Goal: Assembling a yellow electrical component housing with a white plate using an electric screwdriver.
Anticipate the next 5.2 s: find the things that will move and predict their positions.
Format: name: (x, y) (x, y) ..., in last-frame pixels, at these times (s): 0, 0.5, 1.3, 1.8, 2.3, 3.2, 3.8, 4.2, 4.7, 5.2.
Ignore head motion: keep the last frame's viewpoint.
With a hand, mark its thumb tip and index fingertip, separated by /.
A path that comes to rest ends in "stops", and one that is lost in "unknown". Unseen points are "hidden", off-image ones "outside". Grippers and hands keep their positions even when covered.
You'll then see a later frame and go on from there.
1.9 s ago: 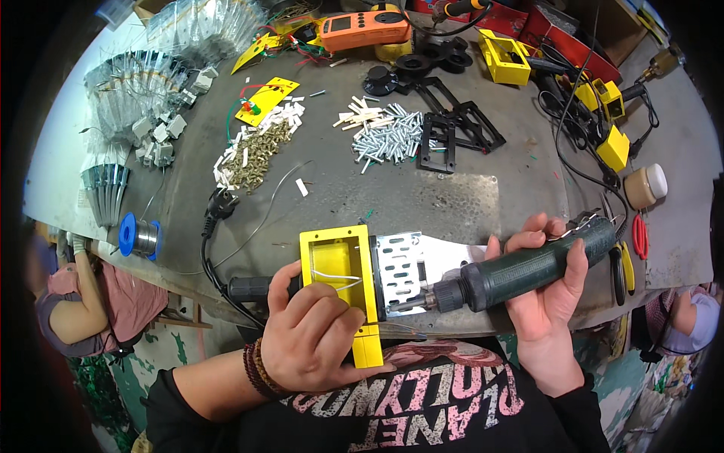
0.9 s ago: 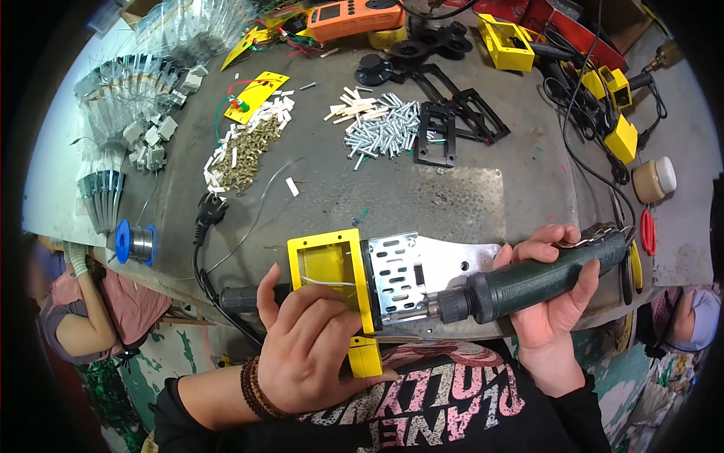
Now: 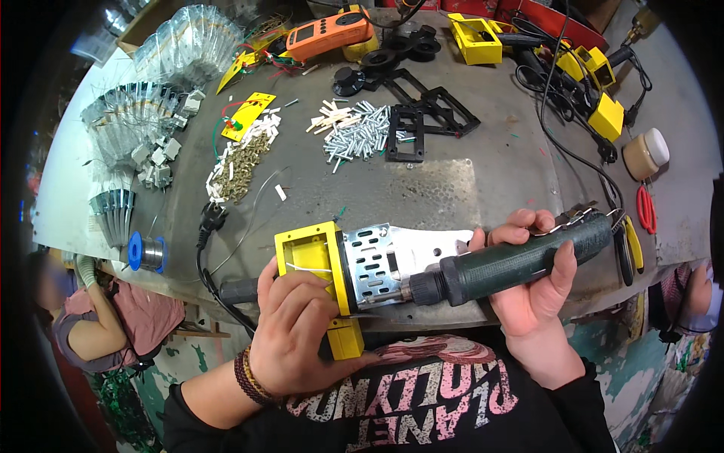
yellow housing with metal plate, black handle and cord: (339, 268) (350, 267) (354, 265) (349, 261) (350, 260) (347, 261) (348, 261) (366, 263) (369, 260) (360, 259)
dark green electric screwdriver: (505, 267) (520, 264) (517, 259) (505, 255) (501, 257) (505, 259) (501, 264) (556, 272) (626, 257) (626, 259)
left hand: (365, 358)/(337, 317) (356, 319)/(345, 284) (345, 313)/(352, 291) (340, 310)/(352, 286) (349, 313)/(354, 283) (348, 313)/(354, 291) (347, 313)/(357, 288) (350, 313)/(366, 296) (355, 302)/(358, 295) (349, 291)/(349, 284)
right hand: (572, 251)/(553, 227) (588, 251)/(566, 208) (589, 239)/(562, 202) (577, 235)/(547, 203) (575, 236)/(547, 214) (583, 242)/(552, 214) (576, 241)/(548, 226) (630, 257)/(598, 210) (681, 235)/(658, 188) (677, 251)/(659, 189)

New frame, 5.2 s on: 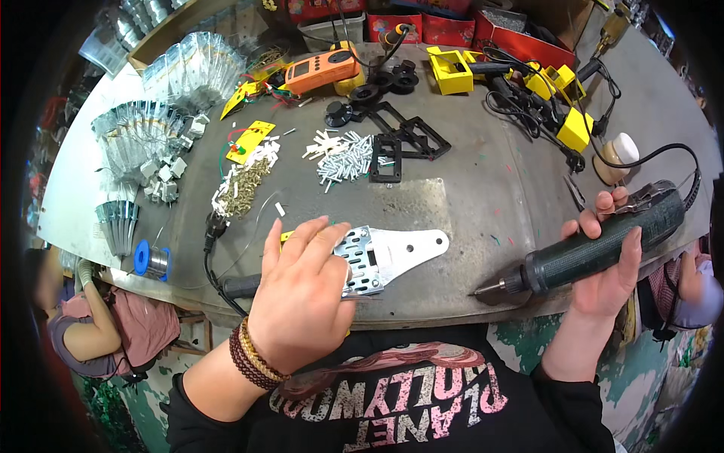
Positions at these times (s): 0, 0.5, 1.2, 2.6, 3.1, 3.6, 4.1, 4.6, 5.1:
yellow housing with metal plate, black handle and cord: (348, 263) (351, 262) (340, 269) (337, 271) (330, 267) (326, 263) (343, 270) stops
dark green electric screwdriver: (588, 250) (558, 174) (534, 200) stops
left hand: (339, 291)/(339, 283) (350, 302)/(343, 284) (354, 339)/(328, 307) (349, 339)/(322, 308) (345, 338)/(320, 307) (340, 334)/(312, 305) (354, 339)/(323, 311) (354, 338)/(322, 307) (355, 337)/(322, 305)
right hand: (638, 235)/(615, 184) (534, 192)/(557, 149) (375, 294)/(365, 286) (371, 295)/(363, 291) (365, 300)/(359, 288) (360, 300)/(355, 291) (379, 305)/(370, 295) (375, 294)/(365, 284) (373, 297)/(365, 285)

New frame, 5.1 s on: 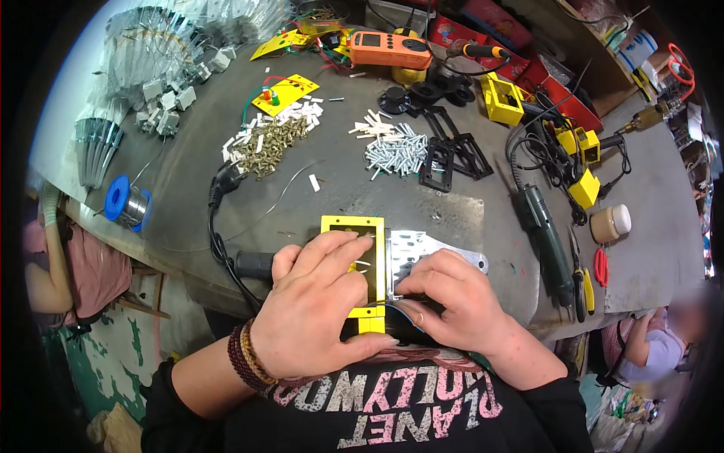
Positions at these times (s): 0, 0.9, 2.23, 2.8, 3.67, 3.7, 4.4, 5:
yellow housing with metal plate, black handle and cord: (381, 264) (369, 259) (353, 251) (354, 249) (354, 263) (355, 263) (351, 253) (356, 252)
left hand: (381, 342)/(350, 304) (389, 351)/(353, 313) (320, 293)/(309, 261) (321, 302)/(312, 270) (306, 303)/(310, 270) (305, 303)/(310, 270) (308, 299)/(314, 260) (304, 290)/(309, 256)
right hand: (404, 302)/(405, 291) (417, 306)/(416, 291) (443, 316)/(438, 298) (445, 314)/(438, 300) (436, 309)/(432, 296) (436, 309)/(430, 294) (434, 313)/(435, 295) (446, 314)/(438, 301)

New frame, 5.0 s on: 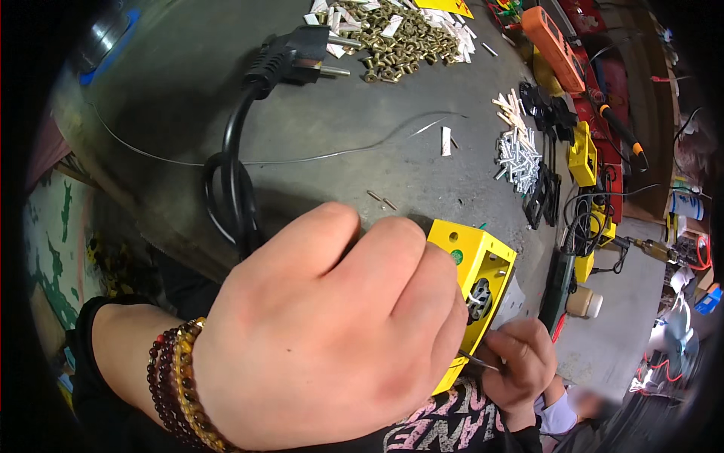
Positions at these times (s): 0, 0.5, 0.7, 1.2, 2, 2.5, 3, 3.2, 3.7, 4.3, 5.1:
yellow housing with metal plate, black handle and cord: (481, 285) (477, 285) (478, 296) (499, 311) (498, 320) (479, 301) (465, 289) stops
dark green electric screwdriver: (557, 290) (557, 290) (557, 290) (557, 290) (576, 280) (557, 350) (543, 329) (547, 335) (525, 329) (518, 331) (519, 334)
left hand: (372, 301)/(409, 258) (370, 297)/(409, 256) (372, 318)/(400, 275) (462, 258)/(499, 209) (490, 323)/(500, 316) (457, 327)/(469, 329) (422, 375)/(457, 339) (422, 353)/(454, 334) (432, 330)/(453, 333) (434, 332)/(449, 334) (435, 341)/(469, 327)
right hand: (476, 345)/(487, 338) (474, 342)/(487, 332) (477, 340)/(491, 331) (532, 298)/(540, 289) (561, 309)/(585, 299) (594, 366)/(606, 322) (590, 362)/(587, 305) (591, 369)/(595, 318) (578, 342)/(576, 305) (564, 343)/(564, 307) (559, 349)/(559, 320)

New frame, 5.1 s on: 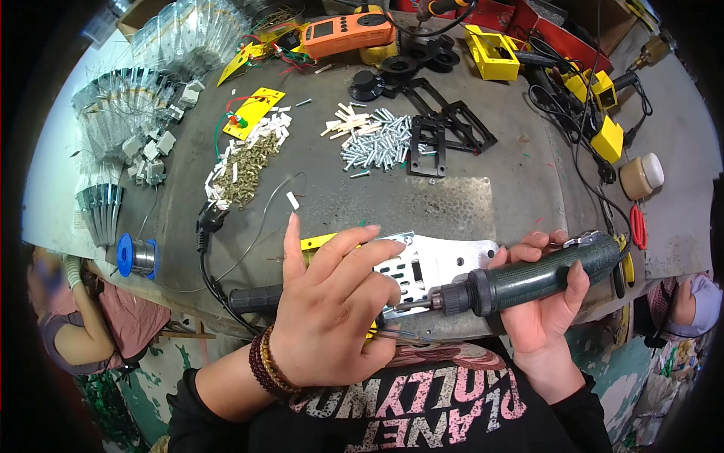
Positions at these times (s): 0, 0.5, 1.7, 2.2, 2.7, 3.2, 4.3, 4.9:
dark green electric screwdriver: (529, 280) (522, 285) (526, 292) (524, 288) (523, 290) (522, 294) (522, 296) (528, 289)
left hand: (379, 328)/(384, 306) (379, 326)/(389, 294) (404, 183)/(408, 173) (340, 328)/(339, 324) (344, 325)/(342, 317) (343, 326)/(337, 318) (376, 359)/(340, 322) (357, 347)/(338, 307)
right hand: (580, 270)/(564, 235) (577, 281)/(558, 237) (572, 309)/(549, 232) (582, 288)/(554, 224) (583, 292)/(560, 232) (578, 306)/(566, 245) (567, 320)/(567, 258) (600, 289)/(578, 237)

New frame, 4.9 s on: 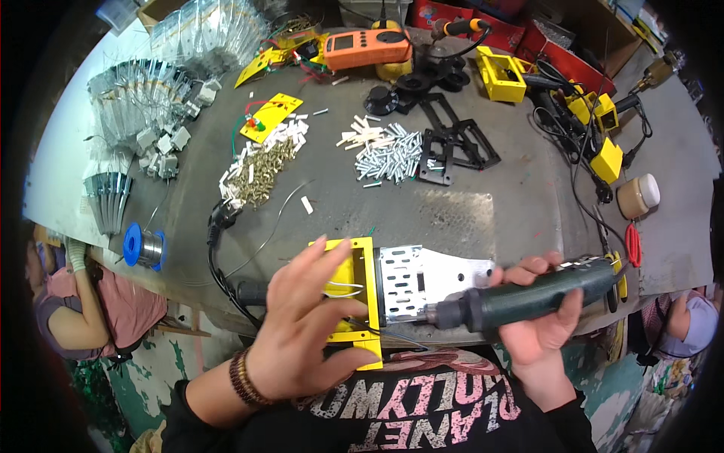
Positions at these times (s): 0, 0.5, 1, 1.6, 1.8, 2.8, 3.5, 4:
yellow housing with metal plate, black handle and cord: (370, 285) (301, 233) (332, 258) (377, 292) (375, 275) (354, 271) (364, 290) (305, 380)
dark green electric screwdriver: (524, 299) (593, 227) stops
beige bottle with white cap: (637, 196) (637, 196) (637, 196) (637, 196) (637, 196) (637, 196) (653, 187) (522, 328)
left hand: (359, 348)/(344, 309) (226, 288)/(216, 246) unknown
right hand: (591, 300)/(572, 252) (531, 249)/(542, 219) (452, 262)/(450, 251) (609, 218)/(615, 197) (481, 357)/(501, 311) (573, 239)/(590, 201) (645, 189)/(655, 178) (496, 410)/(500, 280)

